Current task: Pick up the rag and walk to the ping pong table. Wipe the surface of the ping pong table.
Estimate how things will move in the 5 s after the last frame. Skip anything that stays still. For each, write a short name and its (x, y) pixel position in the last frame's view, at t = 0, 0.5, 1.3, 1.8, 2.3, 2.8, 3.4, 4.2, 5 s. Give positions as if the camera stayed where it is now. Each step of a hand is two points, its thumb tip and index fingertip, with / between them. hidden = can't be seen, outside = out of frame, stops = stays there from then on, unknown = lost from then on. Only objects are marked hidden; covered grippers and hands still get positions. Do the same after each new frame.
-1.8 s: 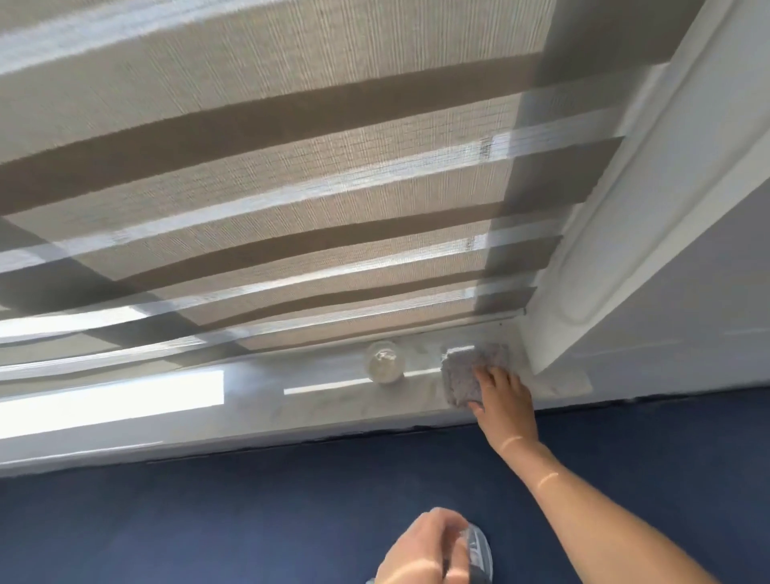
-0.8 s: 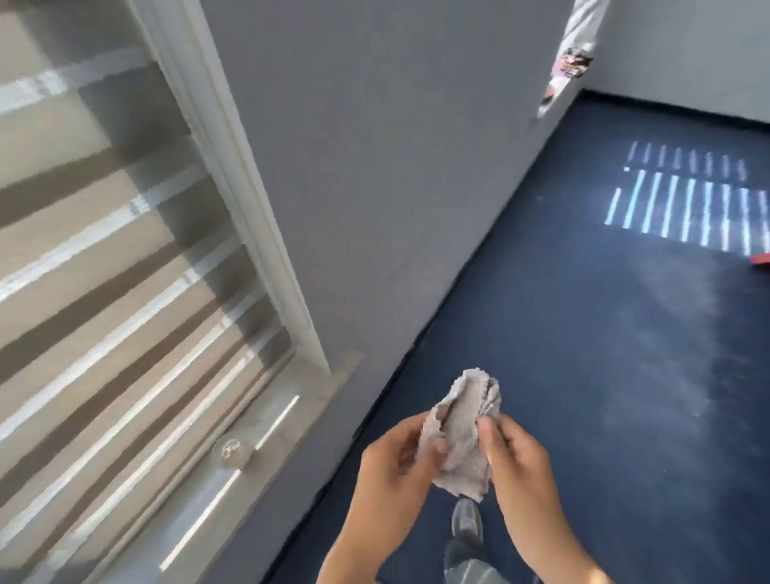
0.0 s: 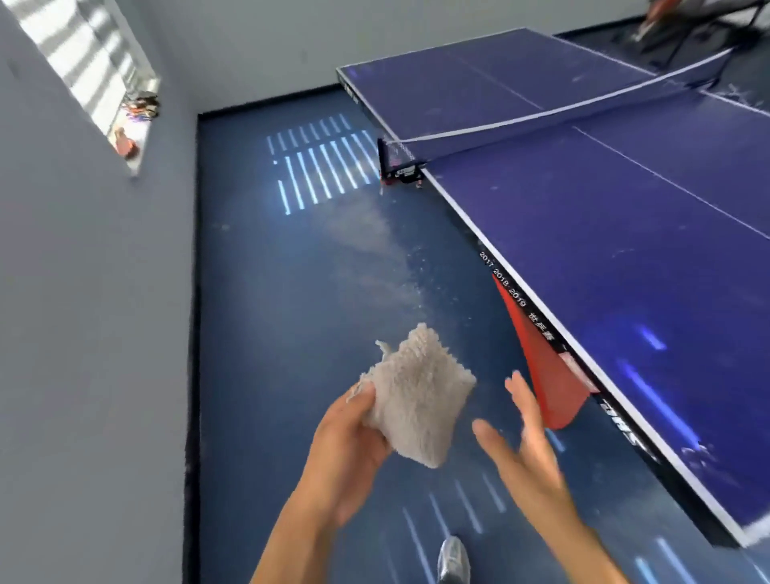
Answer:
light gray rag: (417, 395) (572, 382) (524, 218) (478, 162) (456, 169) (484, 183) (500, 187) (487, 170) (485, 163)
left hand: (378, 385)/(411, 379) (560, 345)/(539, 318) (516, 200)/(517, 192) (443, 179)/(448, 174) (423, 163)/(428, 158) (434, 165)/(443, 159) (438, 162)/(442, 161) (437, 158)/(441, 156) (458, 160)/(466, 152)
right hand: (471, 419)/(505, 372) (582, 361)/(574, 357) (527, 223)/(537, 222) (477, 175)/(483, 157) (442, 166)/(449, 171) (472, 182)/(487, 182) (488, 183)/(504, 186) (475, 166)/(490, 163) (470, 165)/(477, 160)

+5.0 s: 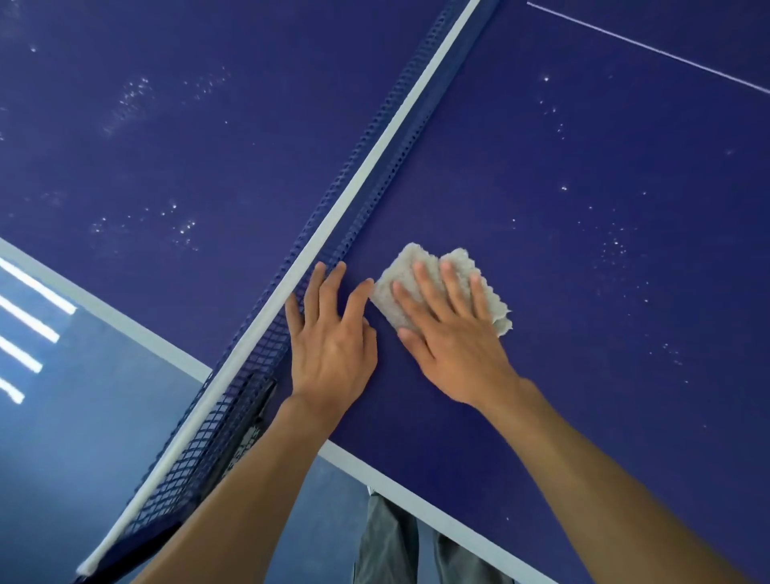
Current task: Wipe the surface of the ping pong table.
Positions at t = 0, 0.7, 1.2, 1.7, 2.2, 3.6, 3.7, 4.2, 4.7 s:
light gray rag: (440, 296) (495, 237) (484, 225) (506, 263) (529, 199) (557, 34) (495, 49) (535, 101) (643, 89)
left hand: (353, 320)/(359, 280) (354, 257)/(348, 228) (354, 254)/(353, 232) (360, 265)/(363, 243) (436, 174)/(438, 146) (434, 176)/(437, 149) (435, 169)/(436, 151) (432, 176)/(424, 149) (434, 169)/(424, 149)
right hand: (407, 329)/(403, 283) (460, 259)/(461, 221) (451, 250)/(448, 213) (469, 288)/(472, 249) (494, 222)/(498, 185) (525, 28)/(538, 6) (463, 54)/(462, 36) (502, 111)/(509, 82) (602, 80)/(624, 61)

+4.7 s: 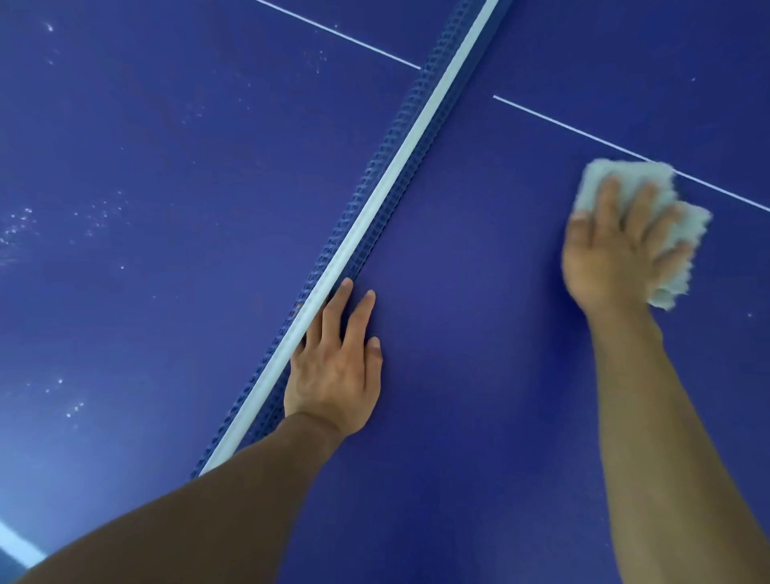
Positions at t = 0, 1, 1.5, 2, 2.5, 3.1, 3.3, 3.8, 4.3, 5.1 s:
light gray rag: (638, 229) (634, 381) (547, 515) (421, 551) outside outside outside outside outside outside
left hand: (368, 338)/(360, 298) (372, 341)/(374, 299) (368, 339)/(375, 298) (372, 344)/(378, 301) (313, 482)/(324, 442) outside/(256, 525) outside/(256, 527) outside/(254, 534) (473, 538)/(484, 493) (511, 479)/(513, 426)
right hand: (585, 214)/(615, 183) (580, 391)/(597, 340) (495, 537)/(504, 480) (375, 583)/(380, 522) outside outside outside outside outside outside

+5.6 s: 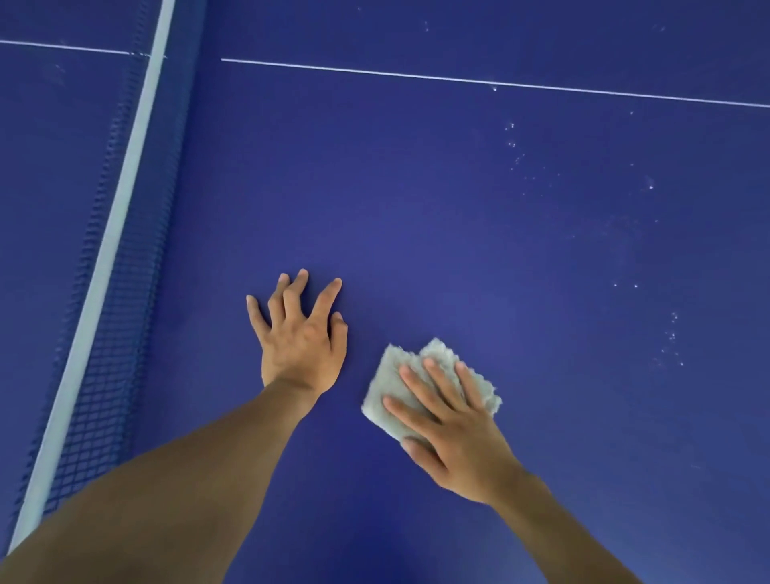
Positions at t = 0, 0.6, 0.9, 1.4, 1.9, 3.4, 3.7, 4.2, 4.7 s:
light gray rag: (428, 394) (417, 437) (564, 307) (588, 273) (563, 217) (440, 197) (577, 312) (513, 383) (539, 412)
left hand: (332, 315)/(328, 282) (329, 314)/(324, 285) (349, 286)/(345, 255) (391, 226)/(381, 195) (389, 226)/(380, 197) (384, 226)/(369, 191) (386, 228)/(377, 201) (390, 232)/(379, 198) (431, 403)/(433, 368)
right hand: (409, 431)/(393, 391) (403, 483)/(379, 442) (529, 318)/(537, 279) (547, 273)/(567, 242) (528, 222)/(543, 189) (414, 224)/(408, 189) (538, 327)/(546, 292) (484, 416)/(480, 373) (505, 445)/(504, 396)

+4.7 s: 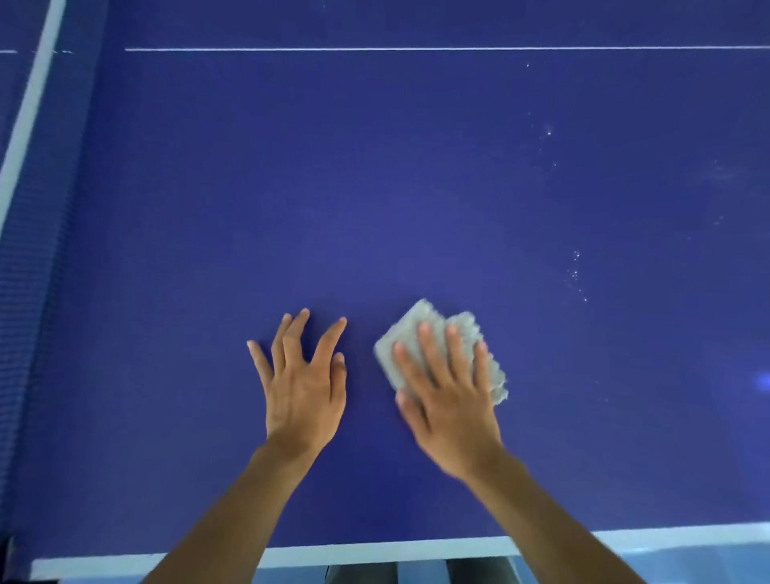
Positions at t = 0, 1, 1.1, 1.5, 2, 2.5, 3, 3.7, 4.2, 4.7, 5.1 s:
light gray rag: (439, 355) (610, 421) (625, 385) (617, 441) (570, 469) (597, 309) (618, 286) (562, 240) (589, 165) (585, 164) (510, 167)
left hand: (329, 353)/(332, 321) (428, 458)/(415, 420) (453, 453)/(440, 415) (463, 450)/(448, 413) (463, 450)/(445, 413) (465, 451)/(445, 415) (463, 372)/(446, 341) (452, 260)/(444, 235) stops
right hand: (407, 390)/(405, 343) (578, 454)/(564, 406) (588, 404)/(585, 359) (595, 480)/(571, 435) (560, 518)/(531, 476) (561, 319)/(563, 279) (582, 294)/(587, 255) (530, 262)/(526, 223) (550, 164)/(564, 133) (556, 188)/(547, 156) (497, 202)/(475, 178)

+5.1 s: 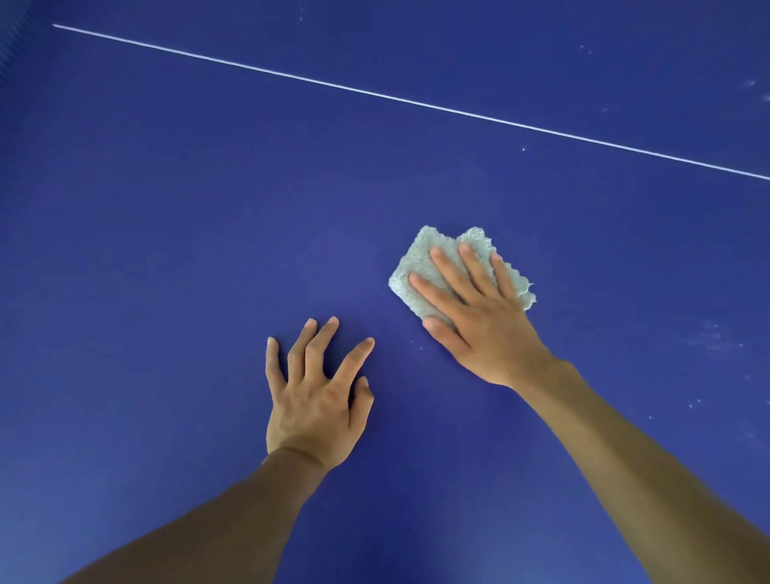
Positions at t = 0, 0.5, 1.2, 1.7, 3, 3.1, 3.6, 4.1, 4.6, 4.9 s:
light gray rag: (458, 278) (442, 243) (455, 412) (433, 462) outside outside outside outside outside (666, 574)
left hand: (356, 374)/(360, 339) (355, 375)/(351, 339) (353, 376)/(341, 334) (353, 376)/(342, 335) outside outside outside outside stops
right hand: (431, 318)/(418, 277) (413, 278)/(405, 237) (422, 449)/(417, 400) (392, 492)/(397, 439) outside outside outside/(633, 583) outside outside (622, 571)/(636, 521)

